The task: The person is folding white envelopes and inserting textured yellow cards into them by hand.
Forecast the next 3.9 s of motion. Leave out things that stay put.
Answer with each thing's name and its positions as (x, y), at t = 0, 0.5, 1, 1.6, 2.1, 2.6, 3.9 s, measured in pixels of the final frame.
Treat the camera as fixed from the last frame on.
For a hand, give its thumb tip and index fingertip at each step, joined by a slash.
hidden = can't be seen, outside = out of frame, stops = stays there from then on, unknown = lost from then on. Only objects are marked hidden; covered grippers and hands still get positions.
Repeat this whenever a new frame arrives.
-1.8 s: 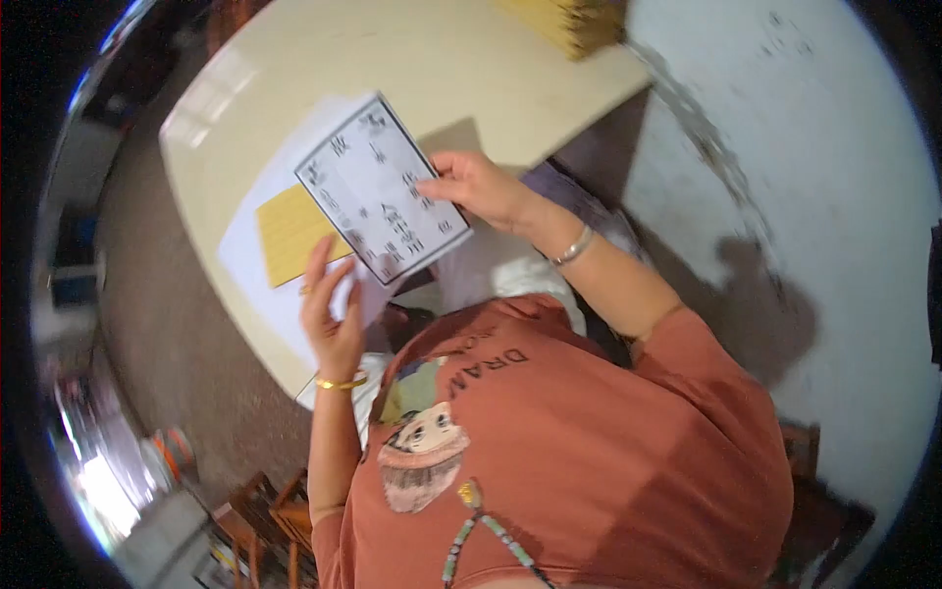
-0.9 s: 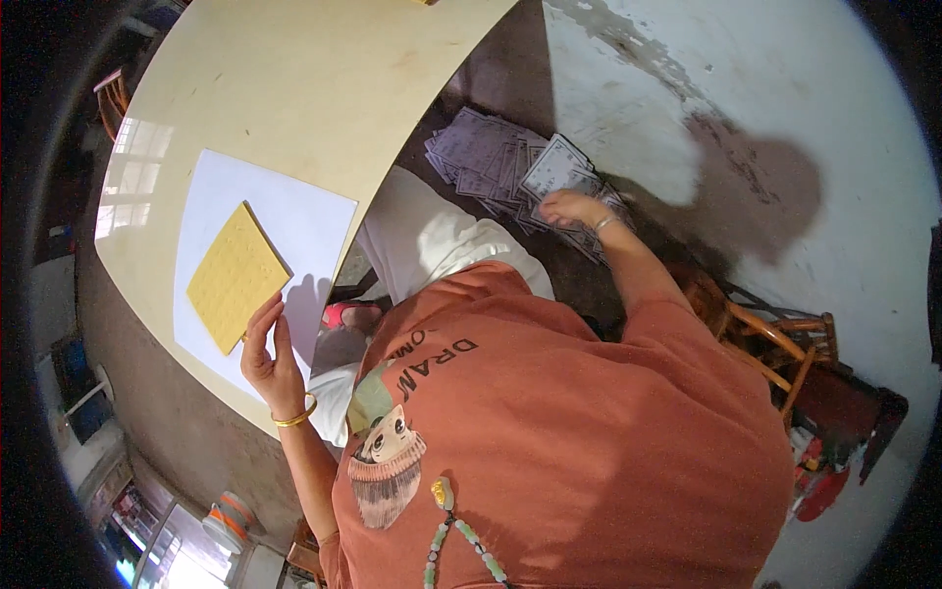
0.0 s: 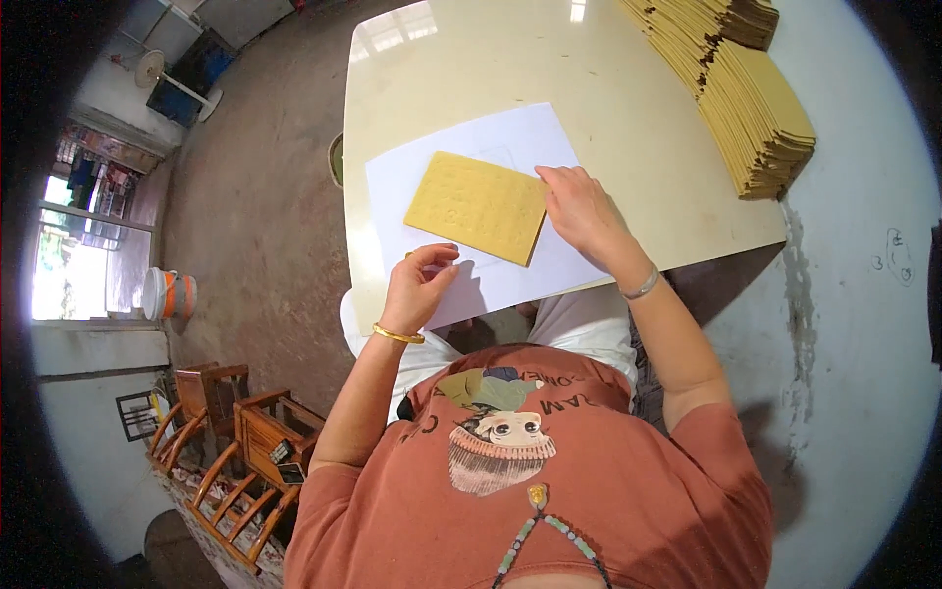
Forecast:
textured yellow card: (477, 206) (486, 203) (490, 199) (487, 199) (489, 198) (443, 174) (443, 174)
white paper wrapper with red stamp: (478, 236) (478, 236) (478, 236) (478, 236) (478, 236) (478, 236) (520, 203)
left hand: (451, 271)/(453, 255) (462, 282)/(460, 235) (463, 272)/(463, 235) (465, 271)/(465, 242) (473, 254)/(465, 226) (509, 262)/(509, 192) (511, 259)/(509, 193)
right hand: (553, 193)/(542, 173) (540, 254)/(543, 211) (540, 251)/(543, 222) (544, 245)/(544, 228) (547, 245)/(547, 229) (577, 211)/(568, 185) (549, 165)/(558, 143)

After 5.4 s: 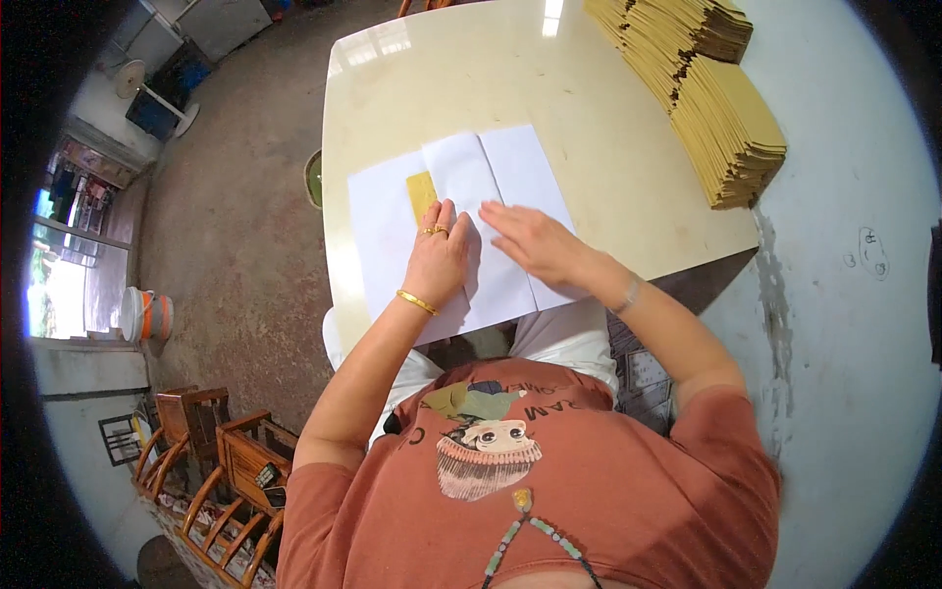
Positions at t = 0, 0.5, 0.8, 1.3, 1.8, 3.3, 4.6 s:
textured yellow card: (422, 194) (422, 194) (422, 194) (421, 195) (432, 221) hidden hidden
left hand: (459, 245)/(462, 215) (459, 243)/(463, 213) (464, 241)/(467, 214) (467, 238)/(467, 211) (360, 210)/(324, 190) (468, 252)/(474, 237) (449, 317)/(442, 265)
right hand: (498, 242)/(484, 214) (482, 183)/(480, 153) (525, 294)/(513, 258) (486, 190)/(492, 197) (493, 194)/(496, 203) (476, 199)/(497, 206) (471, 213)/(488, 203)

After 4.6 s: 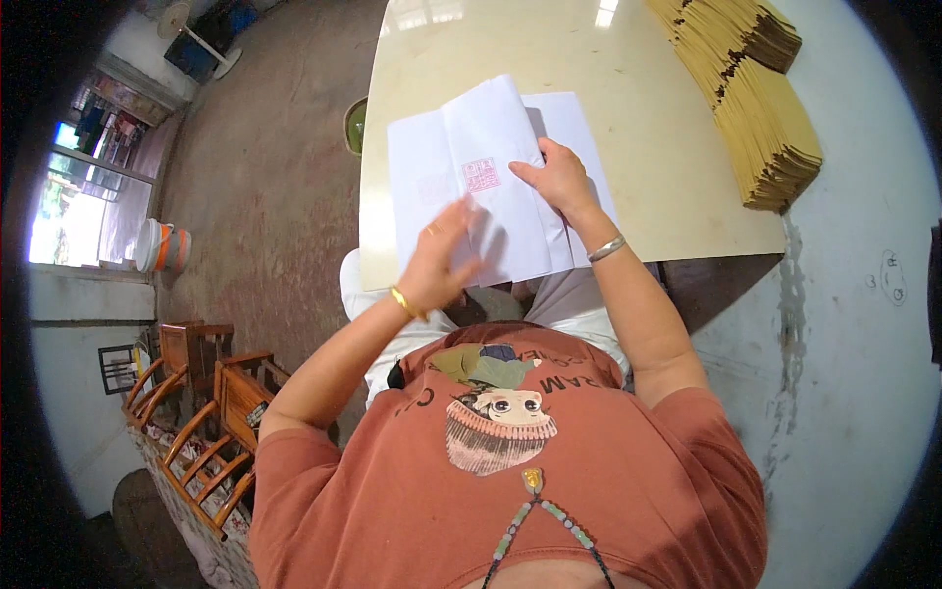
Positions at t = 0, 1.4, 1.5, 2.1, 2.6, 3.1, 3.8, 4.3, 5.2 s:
textured yellow card: hidden hidden hidden hidden hidden hidden hidden (466, 177) (468, 213)
white paper wrapper with red stamp: (497, 180) (449, 197) (439, 195) (441, 192) (497, 170) (486, 142) (474, 226) (480, 214) (483, 229)
textured yellow card: hidden (788, 99) (776, 79) (509, 168) (461, 147) stops
left hand: (476, 264)/(478, 210) (434, 203)/(430, 184) (425, 206)/(422, 189) (440, 218)/(440, 201) (495, 209)/(496, 190) (482, 196)/(483, 183) (462, 203)/(463, 174) (457, 203)/(458, 184) (459, 199)/(456, 172)
right hand: (512, 168)/(530, 163) (804, 144)/(802, 140) (793, 127)/(789, 119) (527, 238)/(520, 199) (527, 173)/(522, 154) (575, 145)/(585, 82) (554, 218)/(533, 204) (537, 196)/(540, 190) (536, 230)/(530, 225)

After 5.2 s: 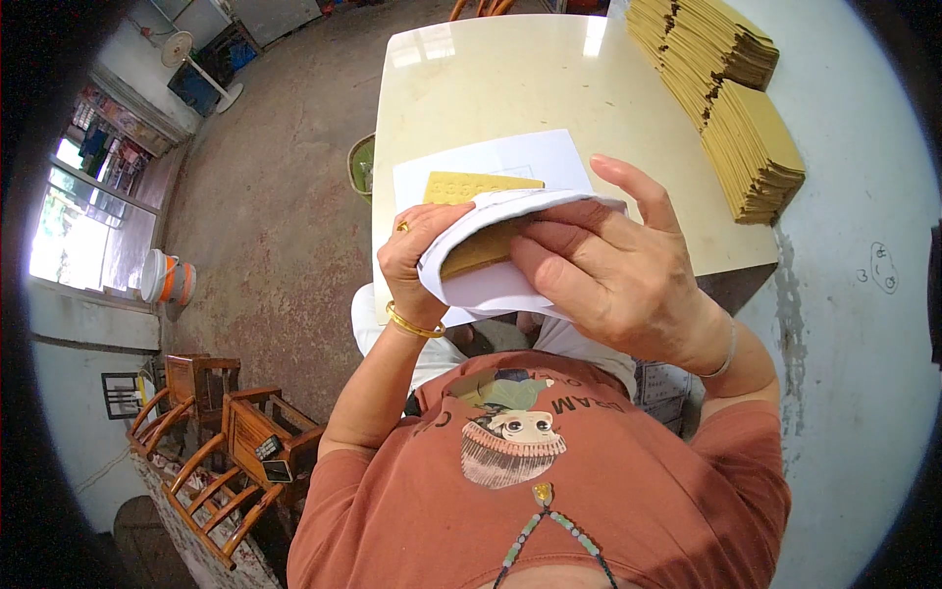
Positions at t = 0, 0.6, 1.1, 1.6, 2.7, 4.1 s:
textured yellow card: (478, 250) (507, 253) (503, 202) (488, 209) (499, 226) hidden
white paper wrapper with red stamp: (493, 265) (497, 241) (491, 237) (488, 244) (502, 256) (475, 218)
left hand: (467, 237)/(463, 212) (481, 242)/(481, 217) (460, 234)/(459, 216) (462, 234)/(460, 214) (466, 237)/(463, 216) (487, 240)/(487, 229)
right hand: (543, 264)/(537, 260) (562, 251)/(556, 236) (547, 265)/(535, 260) (549, 256)/(544, 248) (558, 271)/(552, 256) (523, 211)/(521, 196)

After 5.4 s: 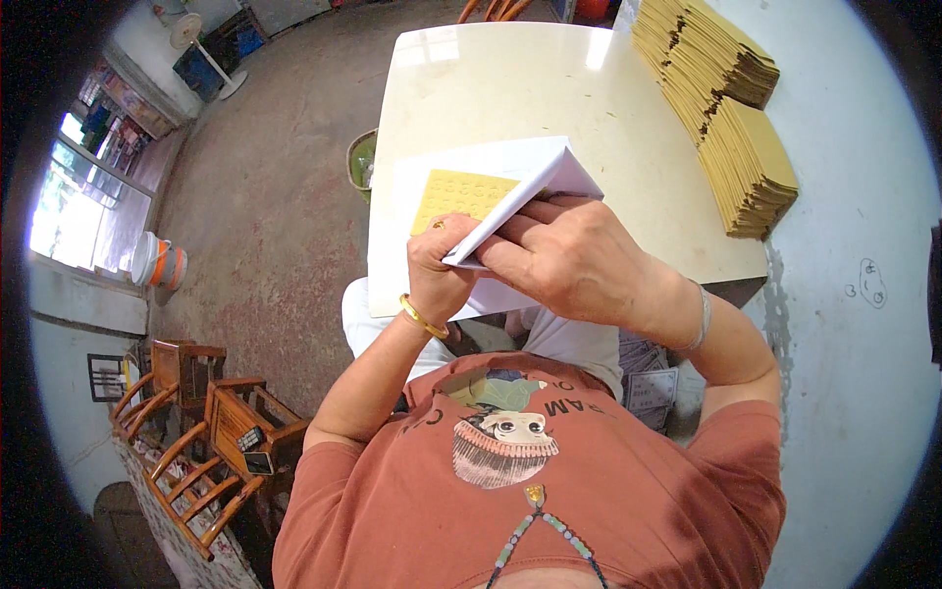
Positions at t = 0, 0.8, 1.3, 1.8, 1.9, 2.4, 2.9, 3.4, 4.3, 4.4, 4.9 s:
white paper wrapper with red stamp: (512, 206) (507, 219) (521, 247) (521, 272) (520, 271) (526, 276) (514, 274) (503, 297) (467, 280) (465, 275) (487, 263)
left hand: (489, 251)/(492, 234) (488, 244)/(489, 230) (503, 265)/(506, 240) (505, 280)/(513, 264) (504, 282)/(512, 267) (505, 288)/(512, 276) (493, 281)/(500, 269) (493, 301)/(496, 290) (463, 209)/(471, 214) (469, 206)/(474, 212) (496, 189)/(494, 198)
right hand: (510, 264)/(503, 251) (556, 244)/(552, 199) (579, 232)/(550, 213) (557, 245)/(564, 229) (553, 241)/(547, 220) (545, 231)/(518, 216) (562, 242)/(535, 217) (563, 278)/(551, 276) (525, 241)/(535, 250) (533, 243)/(532, 249) (539, 243)/(544, 246)

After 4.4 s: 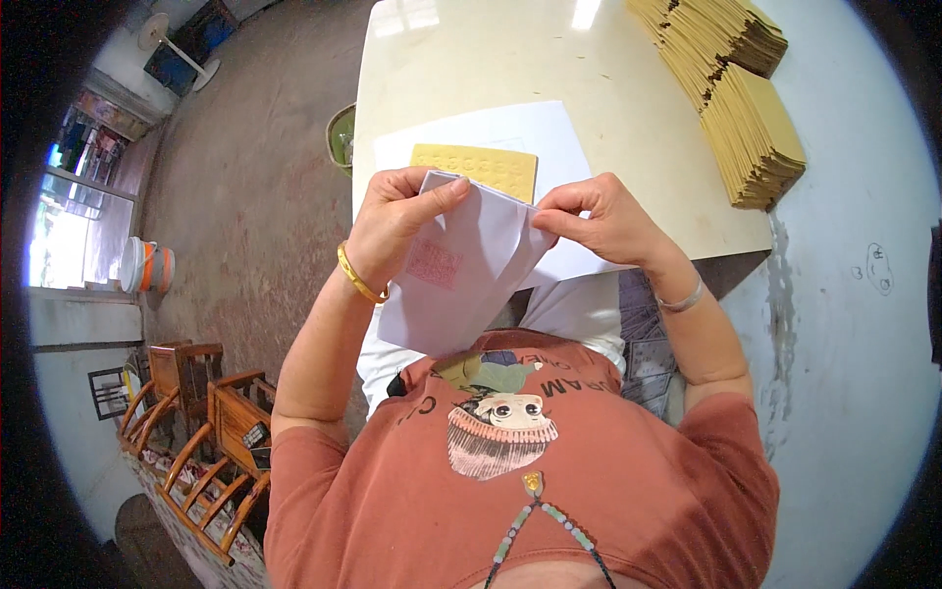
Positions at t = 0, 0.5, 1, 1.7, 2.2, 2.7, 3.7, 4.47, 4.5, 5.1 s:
white paper wrapper with red stamp: (461, 262) (484, 247) (503, 123) (511, 176) (510, 199) (486, 219) (448, 230) (473, 231) (477, 231) (492, 200)
left hand: (460, 188)/(467, 193) (490, 166)/(487, 176) (528, 218)/(523, 192) (501, 236)/(502, 223) (457, 217)/(465, 195) (459, 216)/(466, 188) (429, 209)/(438, 194) (459, 227)/(458, 198) (460, 227)/(458, 197) (450, 221)/(458, 198)
right hand: (533, 223)/(532, 229) (539, 222)/(544, 224) (611, 193)/(599, 174) (548, 223)/(547, 194) (592, 208)/(598, 178) (550, 243)/(539, 219) (525, 278)/(527, 255) (520, 260)/(503, 237) (520, 258)/(505, 235) (544, 224)/(540, 213)

